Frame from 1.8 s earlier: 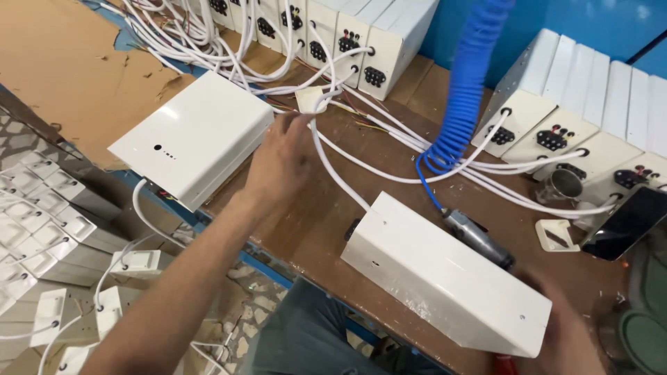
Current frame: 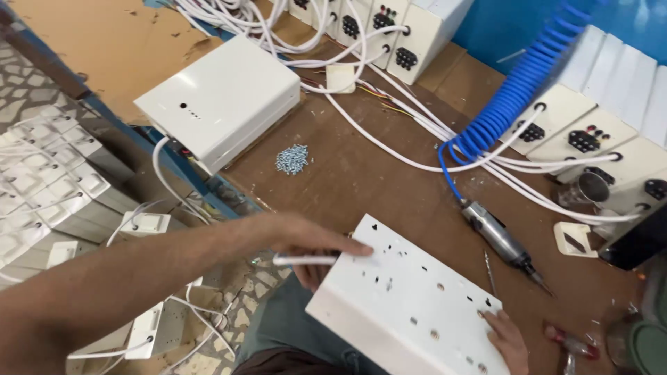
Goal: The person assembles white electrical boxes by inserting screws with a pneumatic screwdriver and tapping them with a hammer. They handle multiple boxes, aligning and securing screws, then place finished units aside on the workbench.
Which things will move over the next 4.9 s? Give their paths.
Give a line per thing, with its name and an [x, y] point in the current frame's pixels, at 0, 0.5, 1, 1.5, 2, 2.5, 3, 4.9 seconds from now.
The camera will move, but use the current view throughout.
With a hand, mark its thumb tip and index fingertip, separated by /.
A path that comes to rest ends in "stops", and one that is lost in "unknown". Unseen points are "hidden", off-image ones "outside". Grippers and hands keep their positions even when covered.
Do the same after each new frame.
white electrical box with cable: [406, 307] [362, 269] [203, 55] [209, 70] [222, 72] stops
white electrical box with cable: [547, 96] [547, 96] [547, 96] [547, 96] [547, 96] [547, 96] [547, 96] [539, 107]
silver pneumatic screwdriver: [498, 237] [498, 237] [498, 237] [498, 237] [498, 237] [498, 237] [499, 237] [430, 164]
left hand: [362, 248]/[328, 270] [275, 282]/[301, 272] [156, 78]/[176, 71] [163, 81]/[181, 77] [132, 118]/[140, 112] [373, 168]/[383, 139] [404, 130]/[414, 125] unknown
right hand: outside/[493, 369] [471, 253]/[484, 237] [420, 281]/[459, 252] [420, 277]/[453, 249] [423, 290]/[443, 270] [464, 235]/[481, 217] [460, 220]/[481, 202] [524, 119]/[596, 102]

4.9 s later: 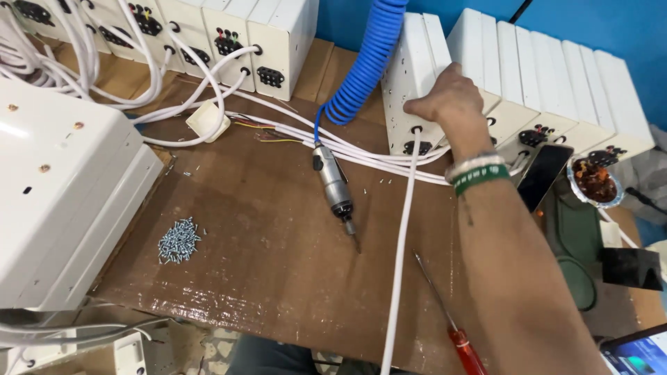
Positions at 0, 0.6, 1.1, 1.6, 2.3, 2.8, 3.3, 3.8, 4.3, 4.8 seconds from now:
white electrical box with cable: [415, 85] [420, 85] [365, 305] [362, 302] [333, 296] [342, 293] [346, 292] [345, 290] [352, 304] [352, 295]
red-headed hammer: [515, 362] [515, 362] [515, 362] [515, 362] [509, 351] [509, 352] [481, 349] [518, 318] [492, 307] [492, 307]
right hand: [402, 107]/[458, 69] [449, 96]/[486, 44] [429, 360]/[431, 285] [474, 319]/[452, 268] [506, 366]/[533, 364] outside [467, 371]/[455, 371] [518, 350]/[528, 328] [440, 336]/[443, 293] [343, 193]/[361, 161]

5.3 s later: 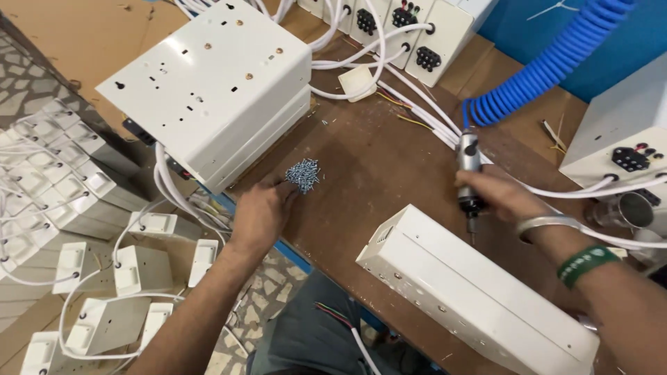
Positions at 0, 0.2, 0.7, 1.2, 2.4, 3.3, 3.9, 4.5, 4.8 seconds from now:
white electrical box with cable: [477, 292] [477, 292] [477, 292] [477, 292] [477, 292] [471, 282] [454, 274] [443, 268] [438, 269]
silver pneumatic screwdriver: [470, 175] [548, 163] outside outside outside outside outside outside outside
small silver screw: hidden hidden hidden hidden [493, 358] [603, 355] [619, 361] hidden hidden
left hand: [295, 195]/[294, 191] [295, 193]/[291, 196] [304, 192]/[297, 188] [299, 192]/[294, 190] [493, 372]/[502, 361] [596, 356]/[633, 306] outside/[629, 329] [616, 364]/[601, 335] [614, 366]/[605, 337]
right hand: [458, 179]/[464, 182] [529, 161]/[521, 163] outside outside outside outside outside outside outside

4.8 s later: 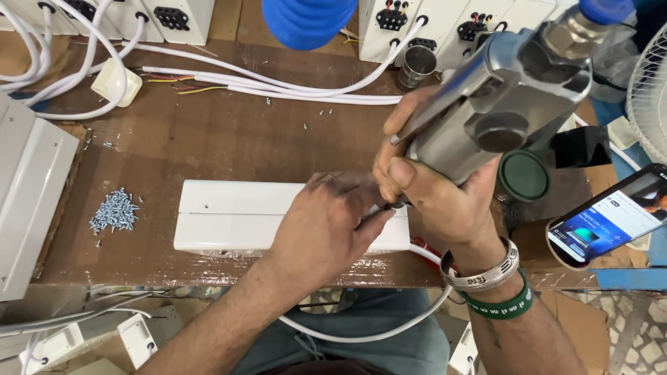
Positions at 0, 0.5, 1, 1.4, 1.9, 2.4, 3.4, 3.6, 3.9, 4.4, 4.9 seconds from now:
white electrical box with cable: [292, 218] [292, 217] [296, 214] [335, 199] [335, 199] [335, 199] [335, 199] [335, 199] [356, 197] [359, 202] [361, 204]
silver pneumatic screwdriver: [488, 112] [492, 117] [480, 126] [475, 145] [461, 183] [438, 246] [293, 225] [282, 223] [205, 101] [178, 68] [178, 77]
small silver screw: hidden hidden hidden hidden hidden hidden [211, 300] [201, 298] [156, 239] [166, 229] [165, 232]
left hand: [388, 219]/[377, 199] [381, 225]/[378, 196] [377, 221]/[376, 198] [318, 212]/[314, 190] [92, 251]/[81, 244] [122, 286]/[119, 271] [197, 321]/[204, 300] [197, 314]/[192, 302] [181, 243]/[136, 184] [189, 229]/[153, 172] [196, 227]/[140, 177]
right hand: [390, 163]/[401, 129] [393, 172]/[403, 140] [391, 175]/[402, 136] [457, 147]/[449, 163] unknown

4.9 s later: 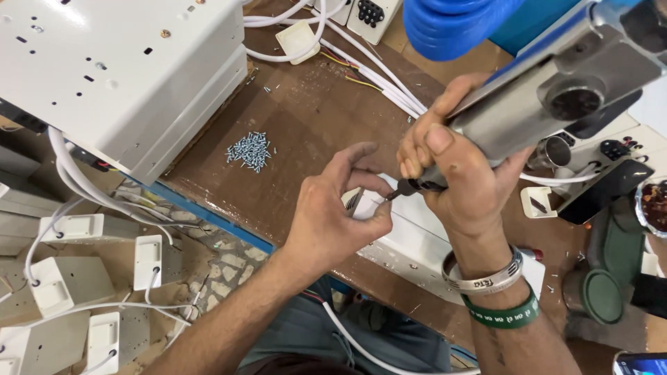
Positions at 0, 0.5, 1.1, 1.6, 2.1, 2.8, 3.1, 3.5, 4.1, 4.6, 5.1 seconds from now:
white electrical box with cable: [438, 245] [437, 245] [439, 246] [439, 245] [434, 238] [406, 235] [380, 274] [353, 317] [382, 219] [391, 226] [410, 227]
silver pneumatic screwdriver: [537, 104] [546, 114] [537, 117] [540, 113] [503, 105] [510, 161] [496, 197] stops
red-headed hammer: hidden hidden hidden hidden [561, 308] [561, 308] [561, 308] [561, 308] [561, 308] [579, 308] [289, 208]
small silver screw: [386, 200] [385, 196] [384, 195] [388, 196] [399, 206] hidden hidden hidden hidden hidden hidden
left hand: [386, 205]/[370, 144] [387, 209]/[370, 142] [388, 209]/[372, 144] [389, 207]/[375, 145] [390, 209]/[376, 147] [387, 208]/[393, 168] [346, 251]/[357, 217] [332, 310]/[308, 296] [377, 254]/[382, 154] [472, 310]/[475, 221] [289, 244]/[299, 245]
right hand: [434, 128]/[447, 106] [448, 131]/[457, 106] [446, 134]/[460, 125] [443, 135]/[460, 122] [435, 129]/[446, 106] [497, 177]/[522, 157] [500, 214]/[520, 203] [461, 323]/[466, 318] [507, 312]/[549, 278] [547, 337]/[562, 332] [370, 252]/[426, 157]

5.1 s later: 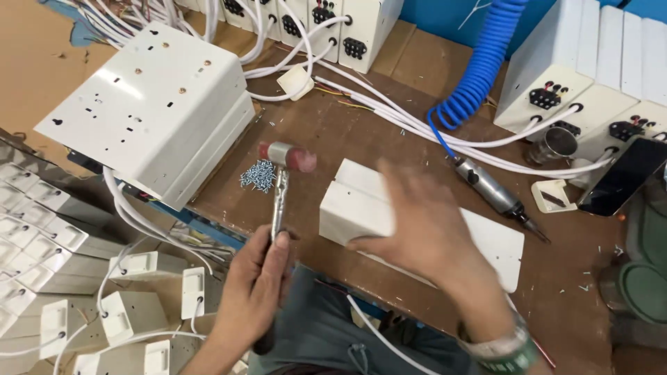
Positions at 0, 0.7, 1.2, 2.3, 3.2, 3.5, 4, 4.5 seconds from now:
white electrical box with cable: [421, 227] [419, 228] [416, 225] [421, 228] [445, 232] [408, 224] stops
silver pneumatic screwdriver: [492, 191] [492, 191] [492, 191] [492, 191] [492, 191] [492, 191] [536, 183] [663, 242]
red-headed hammer: [279, 208] [269, 210] [272, 207] [441, 298] [493, 276] [493, 276] [493, 276] hidden
left hand: [285, 240]/[298, 243] [285, 243]/[283, 234] [288, 242]/[285, 235] [407, 254]/[417, 183] [421, 262]/[413, 195] [243, 209]/[236, 199] [259, 191]/[257, 189] [286, 226]/[283, 220]
right hand: [356, 242]/[391, 153] [340, 225]/[374, 166] [340, 225]/[373, 164] [402, 321]/[404, 318] [547, 318]/[564, 312] [471, 193]/[495, 172] [523, 169]/[531, 178] [647, 239]/[604, 220]

